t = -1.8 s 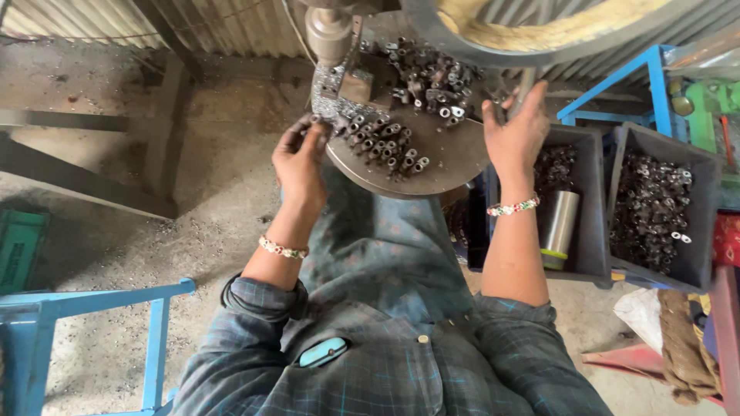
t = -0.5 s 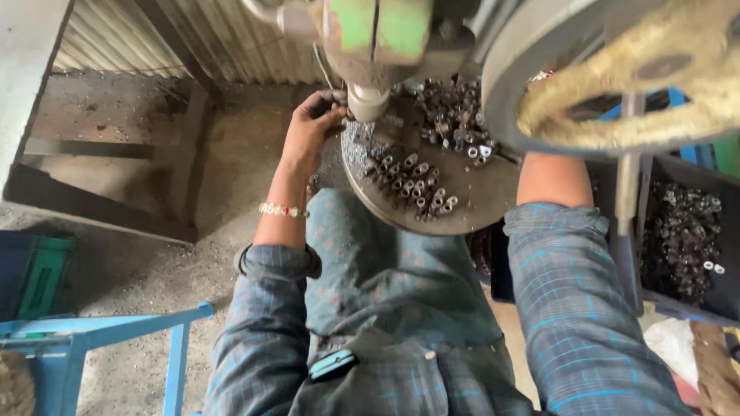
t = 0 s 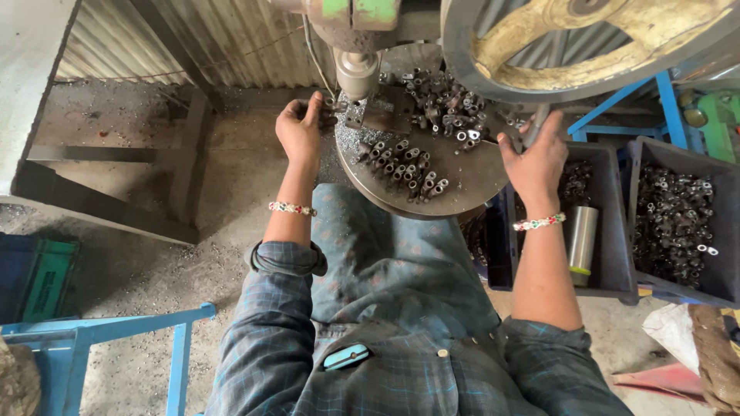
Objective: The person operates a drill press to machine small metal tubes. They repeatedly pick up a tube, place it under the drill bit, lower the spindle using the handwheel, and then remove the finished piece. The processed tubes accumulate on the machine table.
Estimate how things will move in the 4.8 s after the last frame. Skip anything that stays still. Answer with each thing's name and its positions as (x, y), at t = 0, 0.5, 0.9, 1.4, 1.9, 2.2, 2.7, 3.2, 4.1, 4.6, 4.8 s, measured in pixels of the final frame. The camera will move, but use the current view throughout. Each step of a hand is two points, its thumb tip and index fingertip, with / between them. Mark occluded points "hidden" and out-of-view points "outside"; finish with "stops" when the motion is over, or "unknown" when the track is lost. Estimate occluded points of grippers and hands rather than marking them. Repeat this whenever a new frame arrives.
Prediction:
yellow spoked handwheel with feed handles: (590, 32) (600, 48) (612, 76) (622, 59) (625, 71) (598, 65) (478, 71) (430, 68) (555, 55) (628, 22) (636, 25)
small metal tube: (328, 113) (336, 112) (335, 105) (342, 107) (339, 97) (294, 87) hidden hidden hidden hidden hidden
small metal tube: hidden hidden hidden hidden hidden hidden hidden hidden (382, 135) (340, 100) (343, 97)
left hand: (317, 93)/(321, 107) (323, 97)/(327, 108) (327, 93)/(326, 106) (336, 93)/(331, 108) (338, 94)/(343, 102) (272, 80)/(275, 87) (435, 177)/(428, 167) (444, 153)/(436, 147) (378, 142)/(372, 136) (331, 102)/(326, 98) (336, 94)/(338, 90)
right hand: (500, 137)/(540, 117) (502, 131)/(536, 126) (504, 131)/(540, 105) (503, 131)/(518, 113) (503, 5)/outside (503, 111)/(524, 103) (504, 116)/(528, 115) (500, 117)/(526, 116) (507, 117)/(534, 109) stops

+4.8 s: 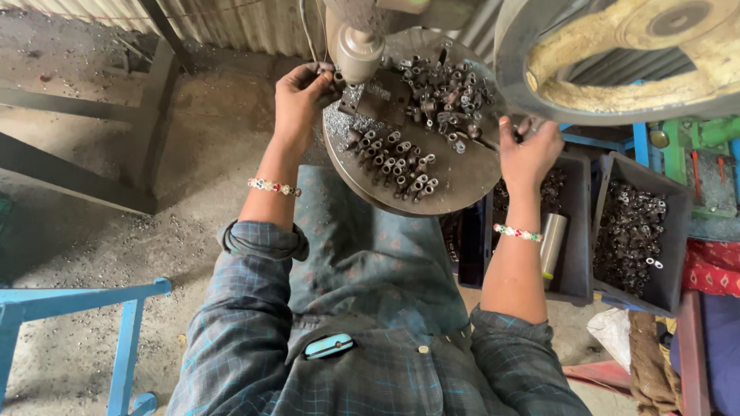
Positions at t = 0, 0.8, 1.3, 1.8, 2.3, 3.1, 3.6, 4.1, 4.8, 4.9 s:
yellow spoked handwheel with feed handles: (636, 46) (628, 40) (620, 36) (623, 83) (592, 78) (490, 59) (511, 60) (604, 54) (617, 55) (619, 58)
small metal tube: (335, 77) (313, 75) (334, 78) (334, 82) (274, 70) hidden hidden hidden hidden hidden
small metal tube: hidden hidden hidden hidden hidden hidden hidden (309, 84) (334, 84) (334, 82)
left hand: (328, 73)/(331, 69) (298, 63)/(301, 69) (326, 66)/(325, 80) (334, 67)/(333, 77) (251, 59)/(256, 75) (452, 184)/(444, 174) (462, 127)/(471, 113) (303, 93)/(292, 75) (323, 88)/(321, 76) (324, 81)/(327, 72)
right hand: (502, 118)/(526, 118) (491, 121)/(527, 114) (492, 131)/(531, 121) (506, 9)/outside (499, 139)/(550, 117) (490, 133)/(543, 111) (492, 132)/(543, 112) (500, 132)/(546, 114) (499, 132)/(531, 128) (499, 134)/(529, 131)

